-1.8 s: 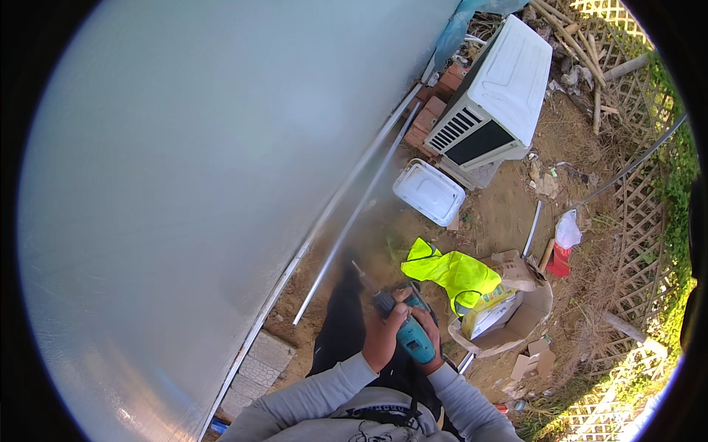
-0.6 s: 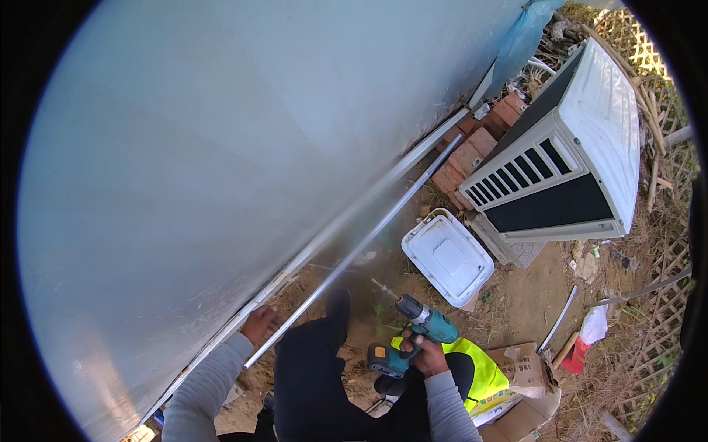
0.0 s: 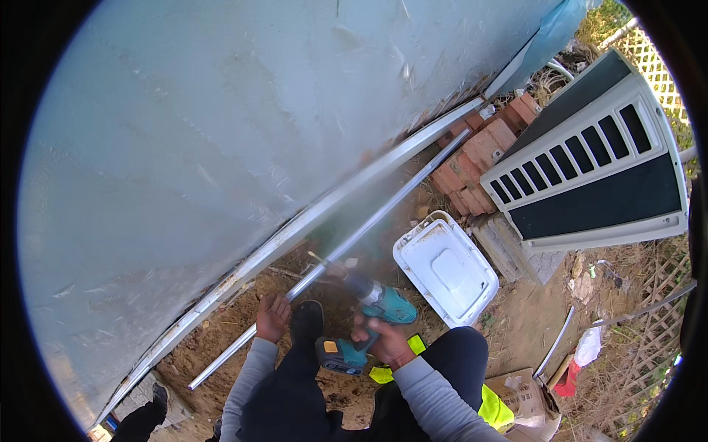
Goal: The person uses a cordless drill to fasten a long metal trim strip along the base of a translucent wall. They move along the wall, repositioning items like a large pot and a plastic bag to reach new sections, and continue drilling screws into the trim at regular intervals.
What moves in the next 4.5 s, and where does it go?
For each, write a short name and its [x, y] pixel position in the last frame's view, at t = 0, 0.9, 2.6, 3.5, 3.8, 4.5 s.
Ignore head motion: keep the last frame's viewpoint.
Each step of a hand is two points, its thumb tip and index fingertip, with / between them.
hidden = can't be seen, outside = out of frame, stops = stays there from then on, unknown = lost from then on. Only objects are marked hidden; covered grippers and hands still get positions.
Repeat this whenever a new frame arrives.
teal cordless drill: [381, 309] [410, 321] [450, 286] [451, 252] [444, 240] [437, 226]
long metal trim strip: [348, 243] [356, 233] [344, 204] [386, 164] [386, 168] [382, 174]
left hand: [262, 296]/[275, 294] [282, 268]/[298, 264] [294, 238]/[302, 236] [287, 246]/[294, 245] [283, 247]/[290, 246] [280, 244]/[286, 243]
right hand: [371, 321]/[362, 307] [400, 338]/[392, 326] [442, 294]/[431, 290] [440, 258]/[433, 254] [434, 242]/[429, 240] [425, 227]/[424, 225]

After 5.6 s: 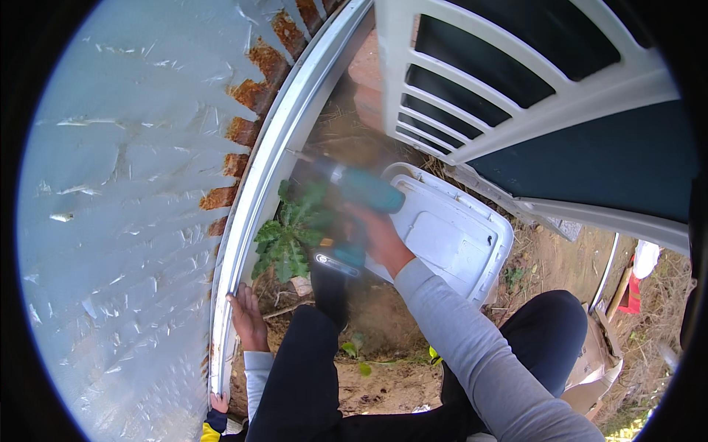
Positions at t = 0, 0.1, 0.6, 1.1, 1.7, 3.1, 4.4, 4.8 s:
teal cordless drill: [361, 193] [359, 191] [354, 194] [354, 192] [353, 191] [370, 190] [379, 189] [377, 187]
long metal trim strip: [253, 190] [254, 184] [261, 179] [271, 160] [271, 151] [240, 194] stops
left hand: [227, 297]/[236, 287] [226, 296]/[236, 287] [280, 189]/[290, 189] [263, 159]/[278, 154] [259, 156]/[274, 151] [289, 214]/[299, 217] [352, 161]/[338, 156] [349, 160]/[331, 151]
right hand: [349, 203]/[344, 204] [346, 202]/[342, 202] [340, 206]/[333, 209] [337, 208]/[334, 210] [335, 204]/[334, 202] [352, 203]/[351, 199] [366, 208]/[365, 184] [366, 203]/[365, 177]

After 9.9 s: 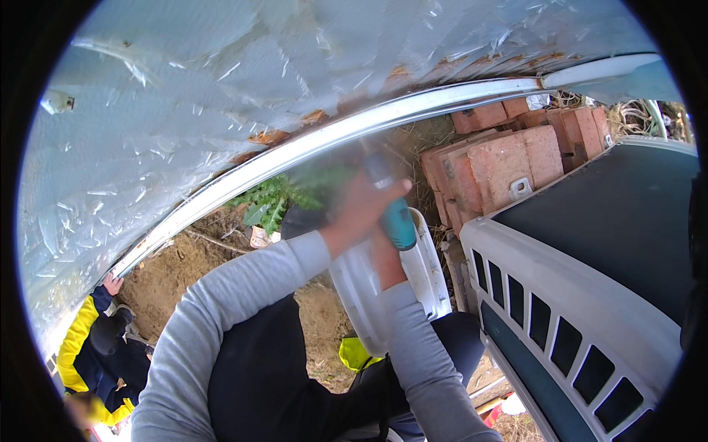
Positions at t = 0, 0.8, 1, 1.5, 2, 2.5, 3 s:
teal cordless drill: [394, 213] [396, 247] [340, 288] outside [301, 402] [390, 415] hidden
long metal trim strip: [299, 157] [299, 157] [299, 157] [302, 158] [318, 148] [285, 164] [285, 164]
left hand: [402, 185]/[387, 173] [392, 202]/[381, 185] [377, 246]/[377, 243] outside/[340, 438] outside [438, 373]/[427, 378] unknown
right hand: [360, 211]/[372, 194] [365, 251]/[369, 237] [364, 281]/[367, 254] [477, 96]/[474, 101] [477, 81]/[482, 102] [400, 199]/[385, 189] unknown

